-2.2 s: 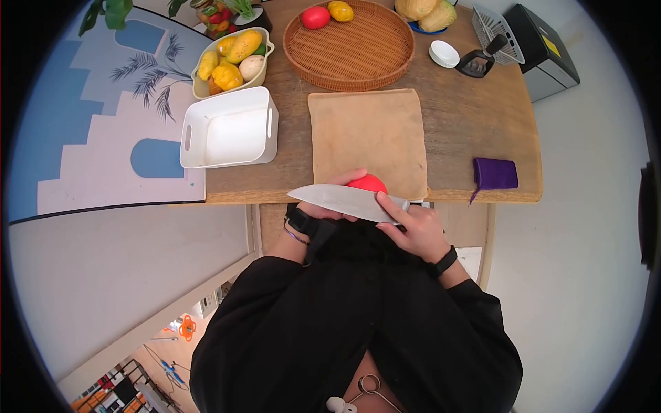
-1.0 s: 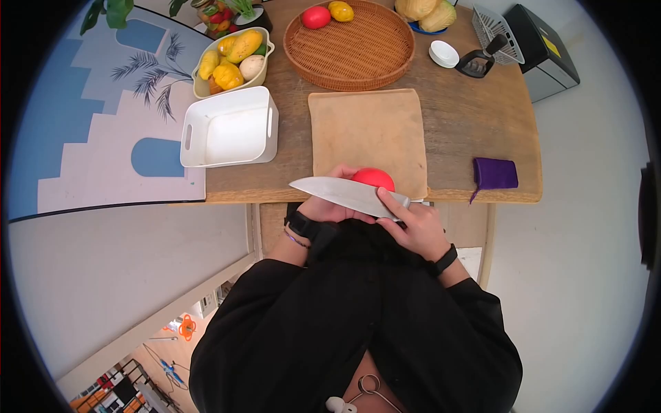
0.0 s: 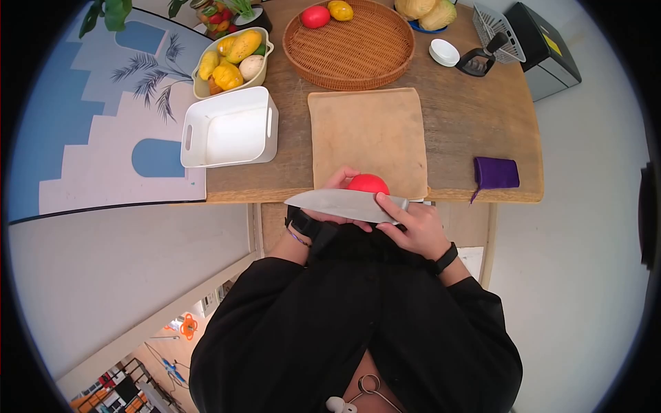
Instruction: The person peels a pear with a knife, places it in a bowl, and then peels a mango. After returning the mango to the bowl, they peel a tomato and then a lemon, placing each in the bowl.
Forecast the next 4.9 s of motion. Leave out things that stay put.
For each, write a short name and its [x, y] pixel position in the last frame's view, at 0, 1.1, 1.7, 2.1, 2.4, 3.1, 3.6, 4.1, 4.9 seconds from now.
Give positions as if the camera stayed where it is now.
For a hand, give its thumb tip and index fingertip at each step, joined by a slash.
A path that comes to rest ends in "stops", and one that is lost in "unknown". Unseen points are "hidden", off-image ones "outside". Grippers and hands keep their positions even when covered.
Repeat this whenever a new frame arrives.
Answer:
left hand: [353, 164]/[377, 176] [357, 167]/[379, 179] [342, 173]/[365, 177] [346, 198]/[365, 185] [354, 194]/[368, 185] [359, 174]/[379, 186] [352, 166]/[369, 176] [352, 184]/[367, 177] [351, 169]/[373, 180]

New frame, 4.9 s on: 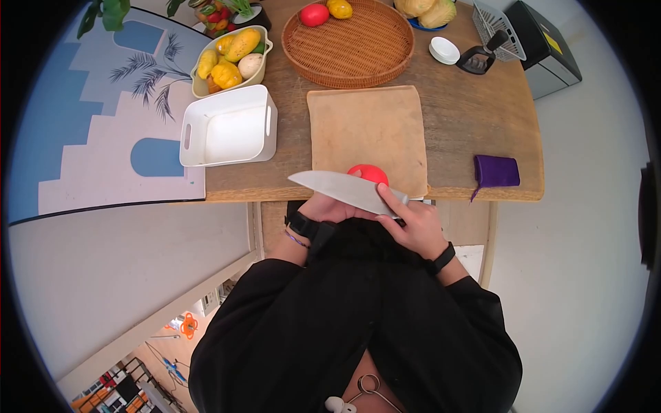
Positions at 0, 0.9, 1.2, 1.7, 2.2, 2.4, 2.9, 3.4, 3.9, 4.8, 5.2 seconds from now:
red tomato: [367, 178] [363, 183] [359, 179] [360, 187] [362, 186] [363, 186] [362, 194] [362, 185] [359, 184] stops
left hand: [350, 167]/[373, 178] [345, 170]/[364, 178] [332, 168]/[360, 174] [333, 168]/[360, 177] [337, 168]/[363, 178] [340, 164]/[368, 175] [348, 173]/[375, 179] [341, 169]/[369, 175] [338, 173]/[368, 176] [340, 165]/[366, 170] [341, 166]/[368, 172]
right hand: [379, 218]/[377, 185] [380, 220]/[380, 185] [379, 223]/[378, 189] [381, 222]/[382, 184] [380, 223]/[379, 183] [380, 221]/[381, 181] [379, 219]/[381, 180] [380, 218]/[382, 180] stops

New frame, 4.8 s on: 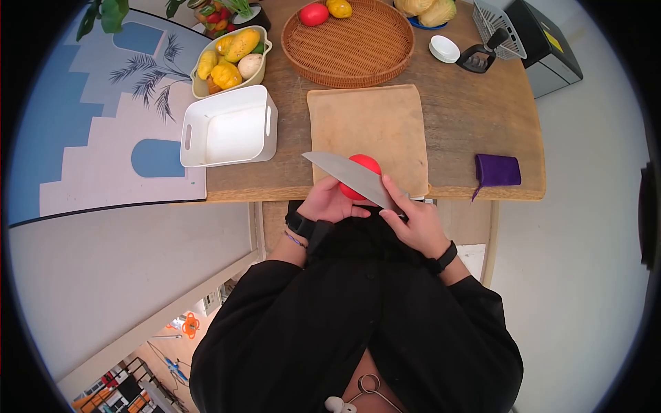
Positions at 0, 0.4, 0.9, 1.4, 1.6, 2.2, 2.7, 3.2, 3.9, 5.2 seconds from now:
large kitchen knife: [365, 183] [363, 183] [365, 182] [359, 186] [361, 184] [368, 176] [365, 178] [370, 176] [370, 175] [370, 170]
red tomato: [360, 178] [357, 180] [358, 176] [354, 163] [354, 162] [351, 173] [353, 174] [364, 180] [362, 177] [360, 182]
left hand: [340, 165]/[366, 169] [341, 165]/[368, 172] [339, 166]/[369, 172] [333, 155]/[363, 156] [327, 158]/[356, 160] [331, 158]/[360, 160] [331, 156]/[364, 163] [346, 164]/[371, 168] [371, 200]/[360, 150] [348, 161]/[369, 159]

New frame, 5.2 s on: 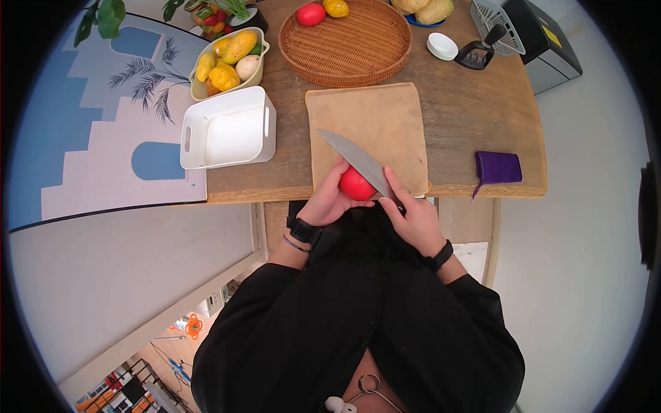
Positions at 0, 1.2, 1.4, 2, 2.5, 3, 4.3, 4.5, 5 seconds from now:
large kitchen knife: [369, 169] [370, 168] [372, 166] [372, 164] [367, 164] [361, 165] stops
left hand: [346, 161]/[367, 158] [344, 162]/[366, 160] [349, 170]/[356, 149] [378, 199]/[375, 166] [347, 161]/[375, 181] [345, 156]/[371, 160] [340, 160]/[364, 159] [346, 171]/[371, 188] [334, 159]/[358, 164]
right hand: [382, 202]/[388, 168] [385, 202]/[390, 169] [385, 200]/[391, 166] [383, 199]/[388, 166] [380, 198]/[383, 166] [376, 197]/[380, 164] [371, 198]/[375, 165] stops

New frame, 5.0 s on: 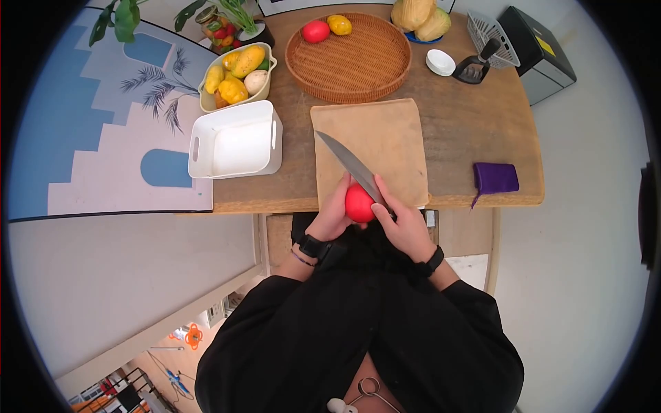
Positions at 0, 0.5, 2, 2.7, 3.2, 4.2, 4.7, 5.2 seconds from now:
large kitchen knife: [362, 174] [359, 174] [345, 188] [357, 174] [352, 176] [353, 163] [328, 199] [339, 200]
red tomato: [360, 202] [359, 200] [356, 188] [350, 189] [338, 181] [316, 197] [324, 208] [328, 203]
left hand: [339, 171]/[362, 176] [345, 170]/[371, 171] [334, 166]/[365, 176] [329, 163]/[359, 167] [314, 160]/[346, 163] [292, 176]/[328, 181] [300, 171]/[334, 173] [297, 185]/[329, 176]
right hand: [373, 208]/[377, 176] [372, 205]/[377, 173] [362, 216]/[364, 180] [370, 204]/[375, 169] [367, 211]/[365, 179] [371, 193]/[373, 154] [366, 221]/[349, 190] [365, 231]/[362, 197]

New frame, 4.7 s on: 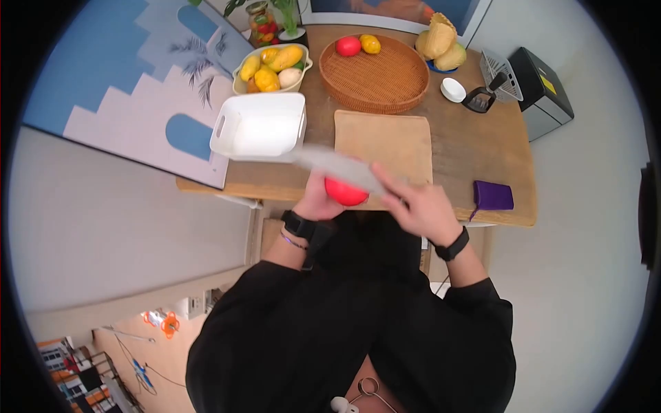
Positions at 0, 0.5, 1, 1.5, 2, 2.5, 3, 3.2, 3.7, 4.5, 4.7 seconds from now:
large kitchen knife: [356, 173] [369, 172] [383, 156] [375, 140] [348, 178] [424, 131] [435, 162] [439, 166] [433, 158] [456, 179] [455, 204]
red tomato: [347, 187] [351, 184] [344, 162] [338, 167] [334, 173] [298, 160] [247, 119] [253, 118] [244, 64] [268, 54] [274, 51]
left hand: [331, 149]/[360, 157] [327, 160]/[354, 161] [314, 146]/[341, 142] [311, 152]/[339, 149] [311, 151]/[344, 153] [272, 140]/[303, 140] [258, 120]/[241, 108] [258, 124]/[250, 108] [252, 77]/[235, 63] [302, 42]/[296, 27] [356, 56]/[353, 43]
right hand: [386, 199]/[376, 167] [387, 204]/[389, 171] [391, 192]/[397, 161] [385, 178]/[387, 150] [374, 205]/[369, 174] [426, 162]/[434, 141] [439, 199]/[447, 179] [442, 200]/[450, 182] [437, 191]/[444, 173] [454, 205]/[460, 193] [454, 230]/[459, 221]

